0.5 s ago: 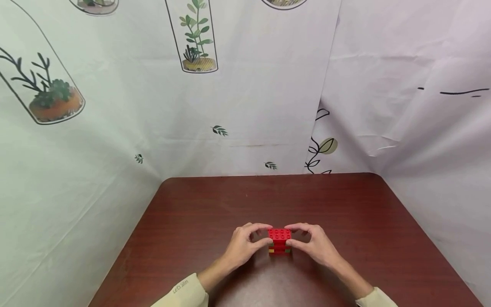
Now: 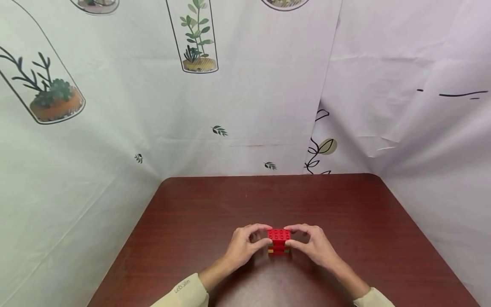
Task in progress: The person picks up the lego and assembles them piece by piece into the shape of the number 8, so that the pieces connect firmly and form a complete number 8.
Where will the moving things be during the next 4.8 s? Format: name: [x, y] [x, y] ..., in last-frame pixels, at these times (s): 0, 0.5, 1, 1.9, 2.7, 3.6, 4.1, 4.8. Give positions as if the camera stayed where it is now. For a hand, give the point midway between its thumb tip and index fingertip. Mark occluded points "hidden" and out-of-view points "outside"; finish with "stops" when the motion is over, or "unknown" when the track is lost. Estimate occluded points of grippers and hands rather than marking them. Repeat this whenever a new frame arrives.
red, green and yellow lego figure 8: [278, 241] [278, 241] [278, 241] [279, 241] [276, 241] [270, 235] [270, 232] [269, 228]
left hand: [269, 239] [269, 239] [267, 240] [267, 245] [264, 243] [258, 235] [257, 232] [257, 228]
right hand: [282, 240] [283, 240] [284, 241] [287, 245] [283, 244] [277, 236] [276, 233] [274, 230]

